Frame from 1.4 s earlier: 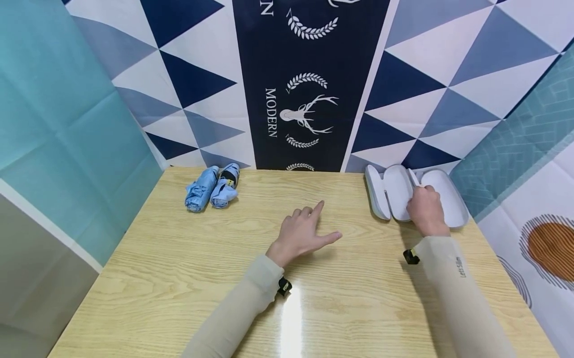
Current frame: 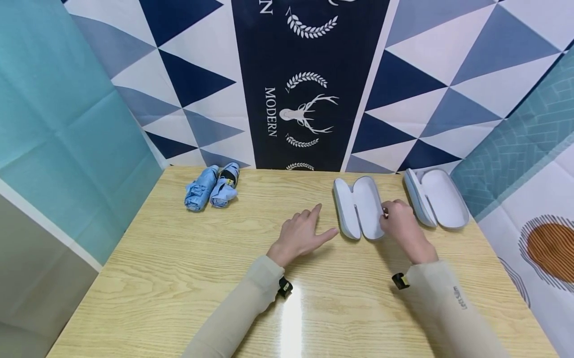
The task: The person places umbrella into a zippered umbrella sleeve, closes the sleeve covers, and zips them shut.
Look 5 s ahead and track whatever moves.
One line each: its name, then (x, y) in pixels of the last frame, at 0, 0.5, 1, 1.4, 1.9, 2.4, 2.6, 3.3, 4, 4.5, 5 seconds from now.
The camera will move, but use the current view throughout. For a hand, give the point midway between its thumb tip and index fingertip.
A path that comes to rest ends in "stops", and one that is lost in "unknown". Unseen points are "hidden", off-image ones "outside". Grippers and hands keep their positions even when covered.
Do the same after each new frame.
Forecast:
light blue zippered umbrella case: (360, 208) (343, 220) (335, 227) (335, 228) (327, 232) (320, 237) (316, 238) (311, 239) stops
left hand: (338, 216) (332, 209) (324, 213) (322, 214) (315, 214) (307, 215) (304, 216) (301, 215) (283, 197) (261, 182) (230, 170)
right hand: (393, 211) (375, 223) (362, 209) (360, 205) (355, 212) (349, 218) (346, 219) stops

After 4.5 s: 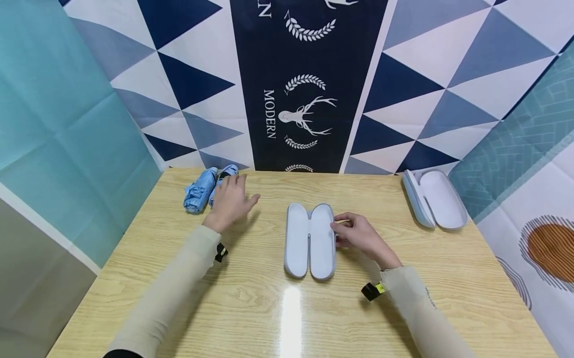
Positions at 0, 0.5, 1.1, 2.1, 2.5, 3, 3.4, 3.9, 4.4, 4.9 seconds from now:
folded light blue umbrella: (200, 190) (200, 190) (200, 190) (207, 190) (209, 192) (204, 196) (197, 185) (219, 185) (254, 199) (281, 214)
left hand: (260, 183) (229, 172) (196, 172) (206, 188) (211, 199) (204, 202) (199, 194) (223, 192) (255, 207) (284, 222)

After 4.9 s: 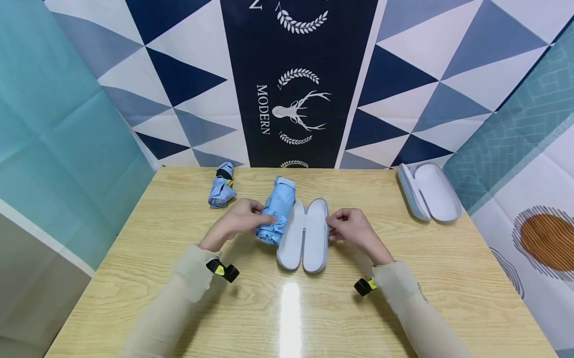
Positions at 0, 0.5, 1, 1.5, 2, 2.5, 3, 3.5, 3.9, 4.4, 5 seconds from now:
light blue zippered umbrella case: (303, 235) (301, 234) (299, 233) (299, 232) (299, 232) (297, 229) (292, 228) stops
folded light blue umbrella: (276, 211) (289, 225) (285, 231) (286, 231) (285, 231) (285, 231) (285, 231) hidden hidden hidden hidden
left hand: (279, 218) (292, 234) (289, 236) (289, 230) (285, 225) (283, 223) (287, 224) (289, 226) (289, 222) (299, 225) (296, 220)
right hand: (336, 220) (336, 220) (335, 218) (334, 217) (330, 213) (326, 217) (318, 222) (308, 226) (307, 228) (302, 229) (317, 222)

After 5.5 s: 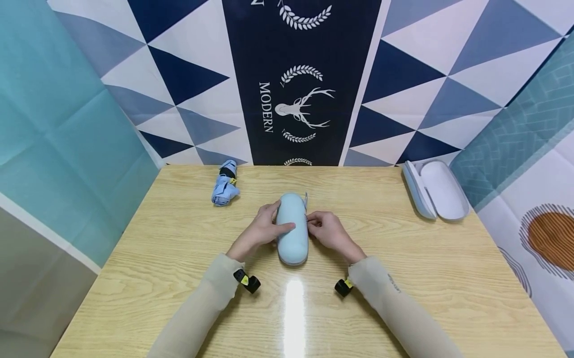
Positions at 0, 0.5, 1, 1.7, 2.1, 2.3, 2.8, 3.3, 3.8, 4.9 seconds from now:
right hand: (315, 222) (315, 221) (316, 225) (317, 233) (318, 236) (318, 238) (318, 238) (321, 232) (322, 230) (326, 236)

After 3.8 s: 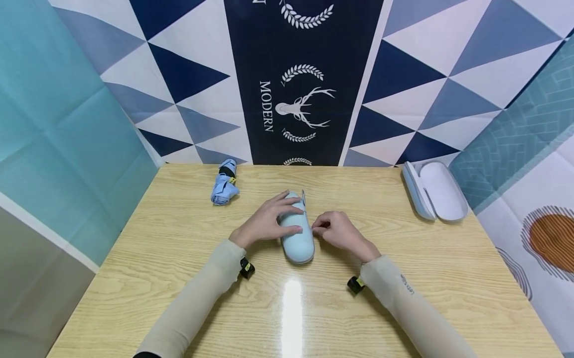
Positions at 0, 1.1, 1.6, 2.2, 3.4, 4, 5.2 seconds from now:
left hand: (311, 222) (310, 222) (310, 222) (310, 222) (303, 220) (302, 218) (302, 214)
right hand: (322, 230) (325, 236) (326, 242) (328, 248) (339, 242) (338, 216) (340, 209)

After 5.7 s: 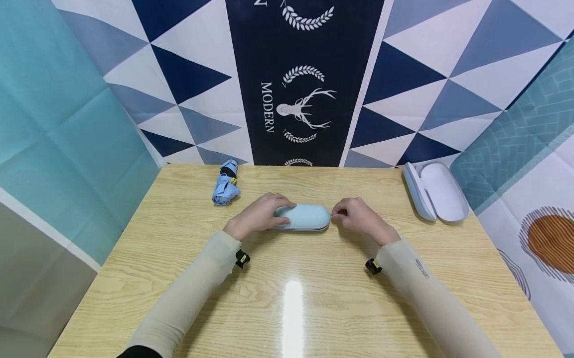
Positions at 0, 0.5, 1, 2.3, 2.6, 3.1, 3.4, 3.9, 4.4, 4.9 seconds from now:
light blue zippered umbrella case: (299, 218) (298, 218) (298, 217) (299, 217) (299, 217) (292, 221) (297, 228) (300, 233) (302, 237) (301, 230)
left hand: (302, 214) (302, 214) (303, 214) (303, 214) (303, 214) (303, 217) (304, 226) (306, 225) (304, 221) (306, 215)
right hand: (343, 216) (343, 222) (343, 231) (328, 237) (325, 236) (327, 220) (327, 215) (324, 215) (320, 212) (322, 205)

